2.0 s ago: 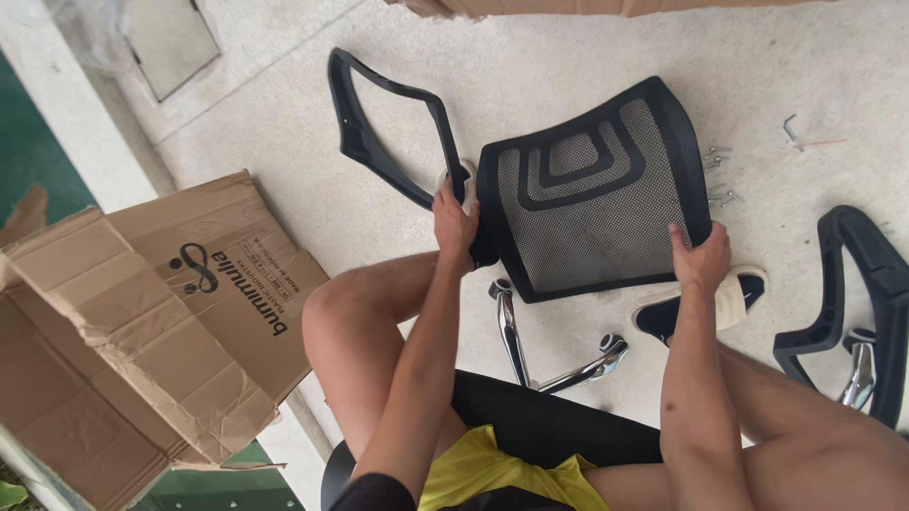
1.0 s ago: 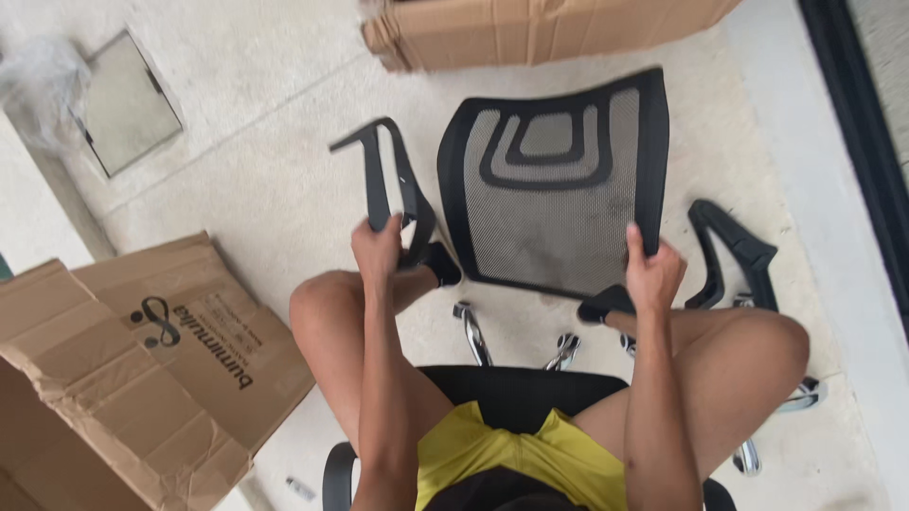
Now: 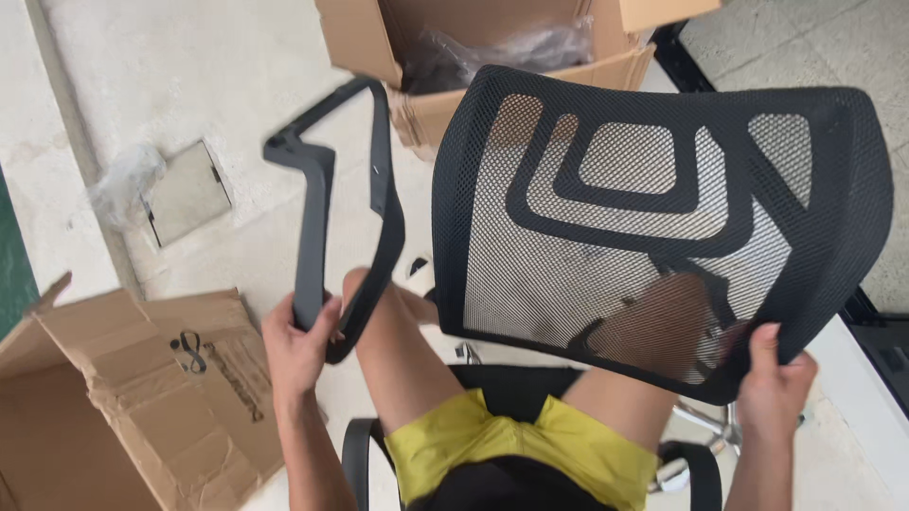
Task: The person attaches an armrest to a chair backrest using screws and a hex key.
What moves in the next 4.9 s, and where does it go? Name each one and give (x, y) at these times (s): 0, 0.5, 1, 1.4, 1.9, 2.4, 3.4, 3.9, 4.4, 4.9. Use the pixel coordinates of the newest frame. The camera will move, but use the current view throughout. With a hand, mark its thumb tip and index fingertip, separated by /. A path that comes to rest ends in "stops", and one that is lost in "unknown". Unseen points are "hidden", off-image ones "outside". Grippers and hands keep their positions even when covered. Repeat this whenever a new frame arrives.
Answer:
black plastic loop armrest: (341, 213) (366, 240) (381, 268) (369, 299) (367, 335) (409, 285) (377, 287) (363, 278) (448, 296) (459, 306)
black mesh chair backrest: (646, 234) (577, 290) (521, 314) (527, 287) (525, 280) (524, 185) (549, 275) (548, 325) (541, 313) (541, 313)
left hand: (337, 297)/(331, 311) (351, 344)/(347, 352) (368, 384)/(360, 390) (360, 393)/(347, 400) (358, 413)/(350, 419) (395, 431)/(376, 437) (381, 429)/(373, 430) (385, 420)/(349, 445) (413, 424)/(406, 412) (417, 425)/(413, 385)
right hand: (770, 322)/(761, 334) (689, 318)/(684, 323) (599, 309)/(632, 275) (491, 307)/(498, 273) (529, 334)/(500, 307) (568, 267)/(573, 253) (575, 419)/(572, 366) (549, 474)/(538, 419) (568, 361)/(553, 332) (523, 326)/(514, 312)

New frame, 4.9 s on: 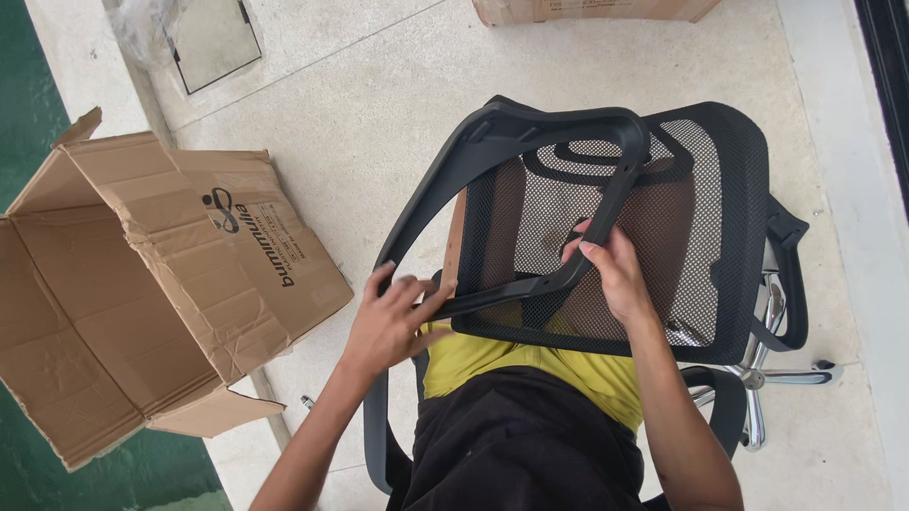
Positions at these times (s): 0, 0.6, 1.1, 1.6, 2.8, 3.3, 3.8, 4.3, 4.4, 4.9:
black plastic loop armrest: (514, 210) (511, 213) (437, 210) (367, 94) (259, 105) (288, 92) (338, 181) (549, 166) stops
black mesh chair backrest: (614, 234) (614, 234) (614, 234) (614, 234) (722, 175) (670, 173) (609, 204) (601, 206) (601, 209) (613, 215)
left hand: (451, 326)/(452, 286) (575, 276)/(578, 256) (476, 332)/(501, 306) (436, 158)/(429, 127) (399, 120)/(400, 118) (424, 123)/(421, 114) (421, 182)/(443, 178) (474, 227)/(434, 170) (479, 232)/(447, 187) (479, 221)/(453, 190)
right hand: (583, 244)/(574, 226) (597, 228)/(670, 147) (526, 149)/(542, 153) (457, 190)/(464, 193) (905, 22)/(877, 20) (540, 71)/(573, 84) (466, 139)/(494, 142) (467, 133)/(463, 126) (474, 126)/(465, 119) (742, 192)/(789, 185)

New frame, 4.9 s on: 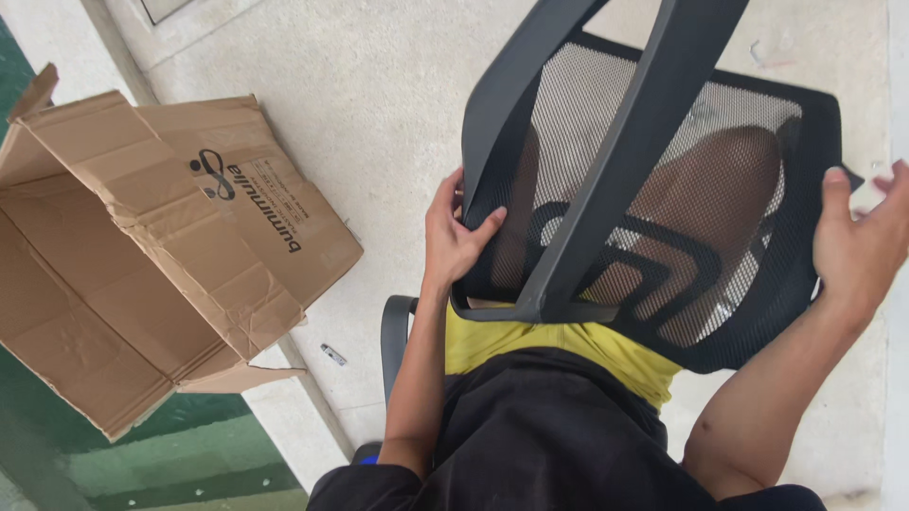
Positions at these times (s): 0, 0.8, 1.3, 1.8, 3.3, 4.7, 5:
black plastic loop armrest: (582, 142) (370, 281) (455, 324) (468, 324) (492, 231) (540, 108) (541, 115)
black mesh chair backrest: (660, 199) (806, 141) (742, 311) (707, 397) (713, 361) (715, 315) (698, 279)
left hand: (502, 209)/(470, 168) (457, 170)/(418, 174) (463, 227)/(472, 193) (485, 293)/(500, 279) (516, 237)/(555, 235) (542, 160)/(533, 109) (535, 170)/(529, 121)
right hand: (824, 170)/(886, 162) outside (824, 329)/(850, 318) (780, 339)/(785, 291) (543, 137)/(544, 122) (597, 58)/(618, 131) (587, 71)/(616, 140)

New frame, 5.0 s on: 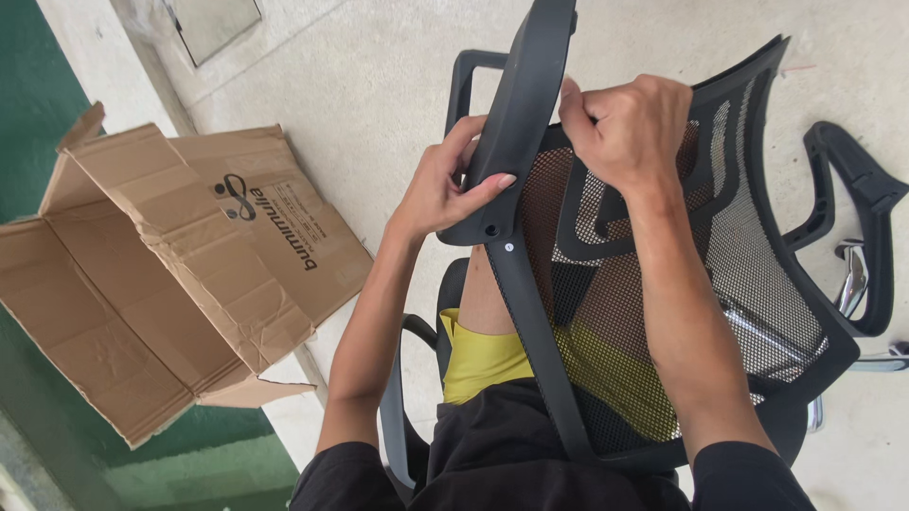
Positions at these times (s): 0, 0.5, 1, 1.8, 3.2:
black plastic loop armrest: (514, 121) (499, 138) (493, 145) (495, 143) (333, 198)
black mesh chair backrest: (660, 277) (658, 257) (657, 251) (656, 251) (550, 246)
left hand: (512, 175)/(504, 127) (504, 176)/(493, 127) (502, 192)/(495, 142) (503, 199)/(498, 179) (378, 250)/(365, 251)
right hand: (564, 76)/(601, 144) (496, 219)/(537, 134) (503, 216)/(541, 145) (499, 217)/(541, 148) (704, 65)/(712, 63)

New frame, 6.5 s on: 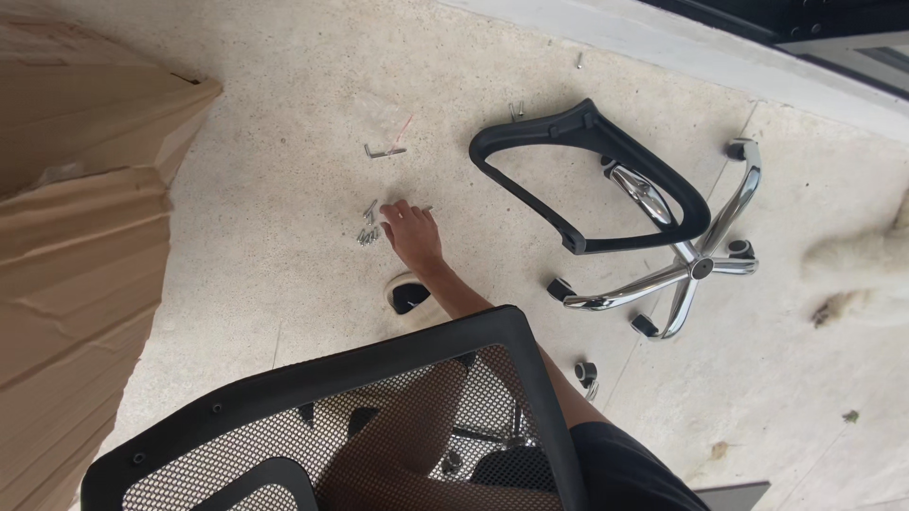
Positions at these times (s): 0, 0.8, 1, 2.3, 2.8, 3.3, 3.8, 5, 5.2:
black mesh chair backrest: hidden hidden (424, 435) outside outside outside outside outside outside
small silver screw: (426, 209) (448, 243) (488, 260) outside outside outside outside outside outside
right hand: (385, 226)/(382, 211) (442, 250)/(433, 240) (500, 264)/(491, 268) outside outside outside outside outside outside

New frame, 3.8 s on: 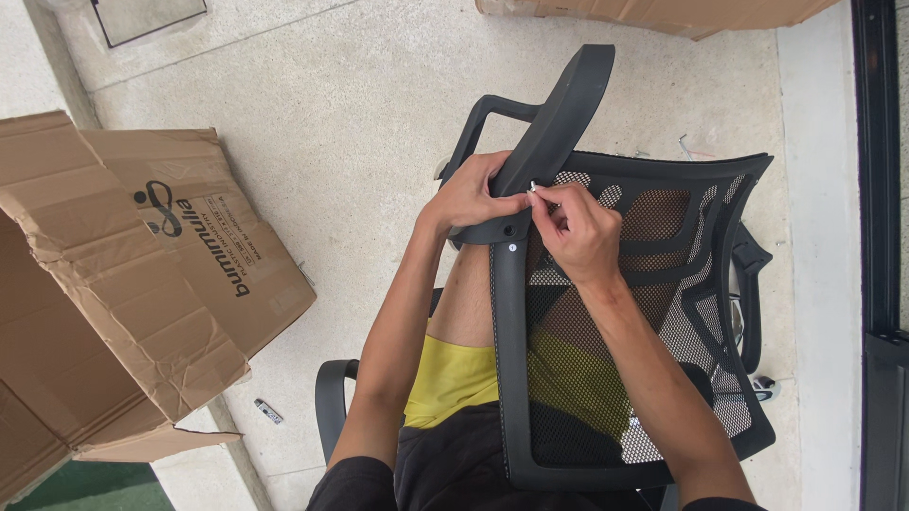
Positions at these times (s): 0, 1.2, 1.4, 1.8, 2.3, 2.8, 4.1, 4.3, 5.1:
black plastic loop armrest: (543, 145) (542, 146) (548, 149) (545, 142) (541, 145) (563, 133) (571, 136) (569, 137) (560, 136)
black mesh chair backrest: (625, 319) (608, 306) (613, 306) (599, 297) (592, 288) (615, 292) (620, 284) (617, 286) (614, 290)
small silver screw: (534, 186) (531, 184) (533, 185) (537, 186) (559, 179) (574, 177) (559, 174) (556, 173) hidden
left hand: (537, 201)/(527, 185) (536, 201)/(530, 171) (539, 205)/(533, 171) (536, 198)/(521, 175) (547, 194)/(533, 168) (556, 191)/(534, 166) (566, 184)/(547, 163) (565, 184)/(543, 165) (552, 185)/(527, 164)
right hand: (536, 191)/(539, 194) (535, 187)/(540, 187) (538, 187)/(545, 187) (538, 189)/(545, 187) (563, 180)/(571, 180) (582, 184)/(584, 180) (561, 171)/(571, 181) (559, 173)/(577, 182) (545, 172)/(568, 190)

